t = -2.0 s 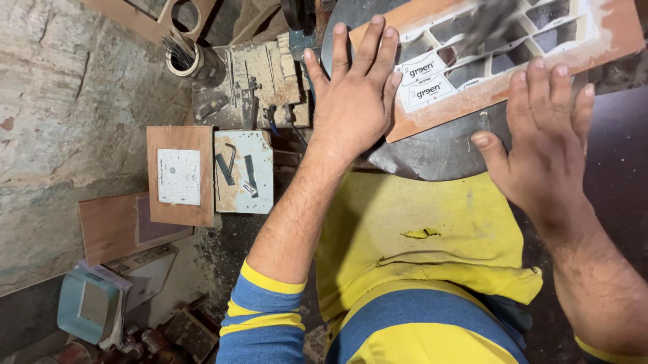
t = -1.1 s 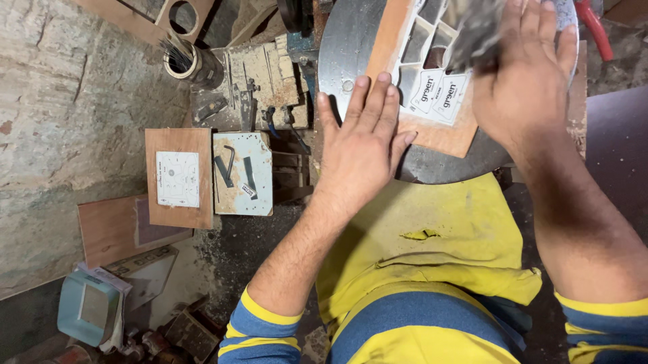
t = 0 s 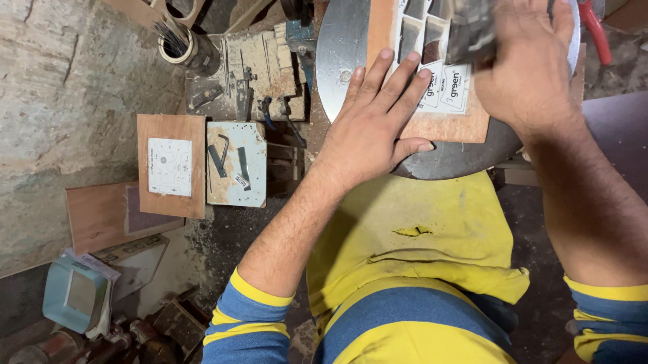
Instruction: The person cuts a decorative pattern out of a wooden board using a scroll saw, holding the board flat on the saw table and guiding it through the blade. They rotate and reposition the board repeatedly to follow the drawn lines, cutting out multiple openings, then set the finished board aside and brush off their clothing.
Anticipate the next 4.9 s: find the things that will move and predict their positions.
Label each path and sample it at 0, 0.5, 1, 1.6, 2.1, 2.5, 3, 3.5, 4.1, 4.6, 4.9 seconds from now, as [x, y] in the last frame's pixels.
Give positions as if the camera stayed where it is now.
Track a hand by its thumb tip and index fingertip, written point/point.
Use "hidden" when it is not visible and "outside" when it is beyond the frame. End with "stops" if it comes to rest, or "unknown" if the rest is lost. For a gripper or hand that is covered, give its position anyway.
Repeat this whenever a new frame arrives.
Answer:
wooden board with paper lattice pattern: [433, 47] [435, 42] [435, 40] [437, 38] [439, 35] [441, 36] [442, 36] [437, 35] [432, 46] [433, 35] [428, 33]
left hand: [429, 152]/[427, 72] [434, 149]/[430, 69] [437, 143]/[434, 62] [441, 140]/[438, 58] [442, 138]/[441, 54] [444, 134]/[443, 51] [443, 134]/[442, 53] [437, 140]/[437, 61] [430, 135]/[436, 52] [428, 131]/[430, 51] [421, 137]/[424, 60]
right hand: [490, 55]/[488, 53] [499, 48]/[488, 36] [490, 48]/[494, 17] [501, 44]/[488, 38] [492, 43]/outside [510, 49]/[512, 4] [512, 45]/[506, 27] [495, 40]/outside [490, 51]/[491, 25] [555, 27]/[555, 9] [517, 50]/[528, 27]

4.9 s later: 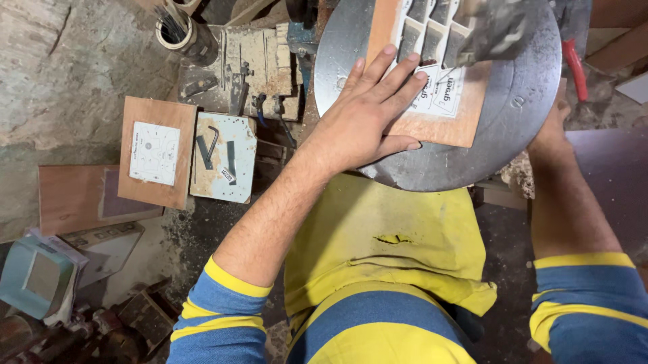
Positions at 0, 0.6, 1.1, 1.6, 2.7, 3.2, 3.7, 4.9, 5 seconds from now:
wooden board with paper lattice pattern: [431, 49] [439, 28] [436, 17] [444, 9] [385, 51] [385, 51] outside outside outside
small wooden cutout with printed paper: hidden hidden hidden hidden [228, 180] [218, 180] [201, 178] stops
left hand: [413, 149]/[423, 75] [404, 145]/[425, 65] [417, 124]/[396, 33] [396, 104]/[368, 29] [251, 168]/[220, 165] [222, 134]/[207, 129] [456, 60]/[446, 18] [448, 47]/[439, 39] [440, 52]/[441, 29]
right hand: [509, 76]/[521, 56] [494, 123]/[519, 99] [432, 132]/[472, 84] [457, 104]/[494, 70] [407, 126]/[415, 111] [514, 23]/[516, 20] unknown

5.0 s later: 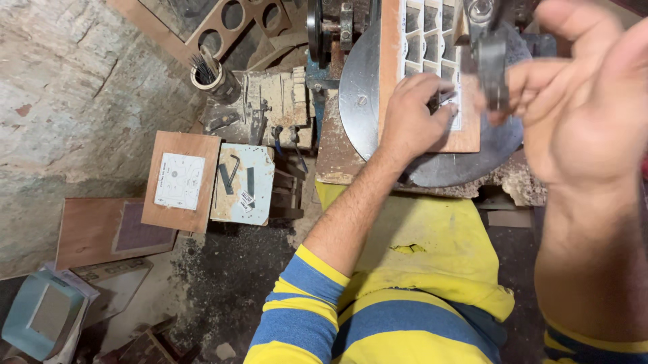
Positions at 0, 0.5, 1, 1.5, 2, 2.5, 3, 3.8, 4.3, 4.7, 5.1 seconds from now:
wooden board with paper lattice pattern: [429, 56] [427, 53] [435, 35] [422, 51] [419, 51] [419, 50] [414, 53] [408, 57] [405, 54] stops
left hand: [448, 105]/[448, 88] [392, 123]/[368, 101] [385, 95]/[373, 81] [369, 104]/[359, 86] [368, 105]/[357, 85] [366, 104]/[356, 84] [361, 106]/[352, 87] [366, 111]/[354, 91] [393, 114]/[378, 90] [437, 94]/[432, 56] [447, 93]/[441, 51]
right hand: [577, 39]/[520, 29] [478, 101]/[487, 84] [503, 81]/[484, 66] [479, 80]/[441, 72] [476, 83]/[444, 70] [477, 78]/[442, 69] [472, 82]/[438, 74] [458, 96]/[439, 91] [468, 77]/[475, 60] outside/[492, 14] [475, 90]/[466, 79]

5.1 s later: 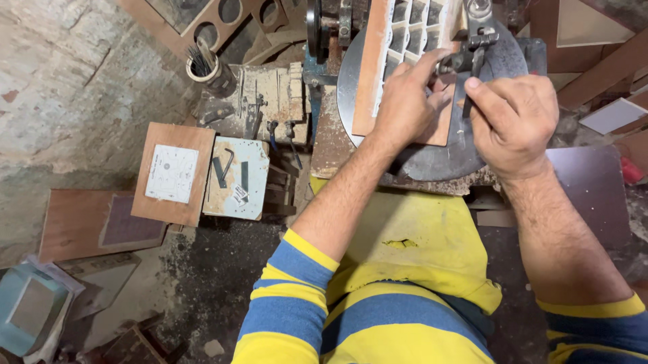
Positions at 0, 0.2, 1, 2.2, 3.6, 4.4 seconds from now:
wooden board with paper lattice pattern: [409, 55] [411, 50] [407, 50] [400, 72] [408, 80] [405, 76]
left hand: [449, 97]/[445, 56] [452, 89]/[445, 64] [418, 154]/[413, 79] [409, 157]/[406, 86] [412, 157]/[412, 82] [412, 155]/[411, 78]

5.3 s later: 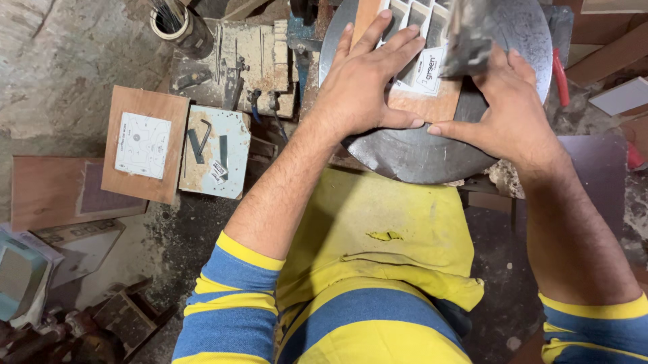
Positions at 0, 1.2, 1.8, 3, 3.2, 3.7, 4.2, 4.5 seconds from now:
wooden board with paper lattice pattern: [413, 38] [412, 37] [406, 36] [366, 55] [356, 59] [351, 86] [358, 116] [360, 115]
left hand: [412, 128]/[420, 39] [411, 120]/[418, 32] [418, 120]/[415, 33] [408, 77]/[439, 41] [407, 82]/[432, 41] [408, 92]/[413, 44] [412, 112]/[405, 51] [411, 113]/[417, 54]
right hand: [434, 134]/[460, 64] [434, 129]/[464, 57] [429, 110]/[452, 74] [443, 100]/[442, 87] [446, 96]/[444, 89] [460, 87]/[461, 72] [468, 78]/[456, 72] [468, 83]/[458, 64]

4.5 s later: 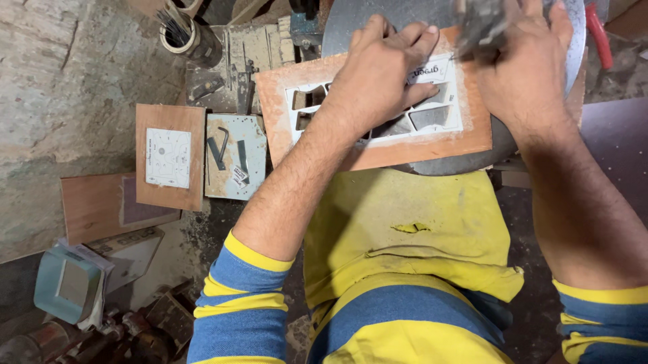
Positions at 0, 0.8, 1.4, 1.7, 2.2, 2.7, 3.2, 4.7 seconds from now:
wooden board with paper lattice pattern: [375, 103] [379, 101] [380, 96] [381, 93] [381, 92] [382, 89] [386, 92] [431, 126]
left hand: [429, 96]/[430, 31] [433, 89]/[431, 27] [434, 83]/[431, 20] [436, 80]/[431, 17] [436, 78]/[433, 14] [437, 75]/[433, 11] [438, 80]/[434, 16] [403, 83]/[398, 42]
right hand: [492, 55]/[478, 36] [486, 45]/[474, 32] [485, 44]/[478, 33] [490, 33]/[486, 19] [492, 40]/[487, 31] [493, 32]/[493, 25] [474, 94]/[483, 70] [490, 55]/[480, 44]

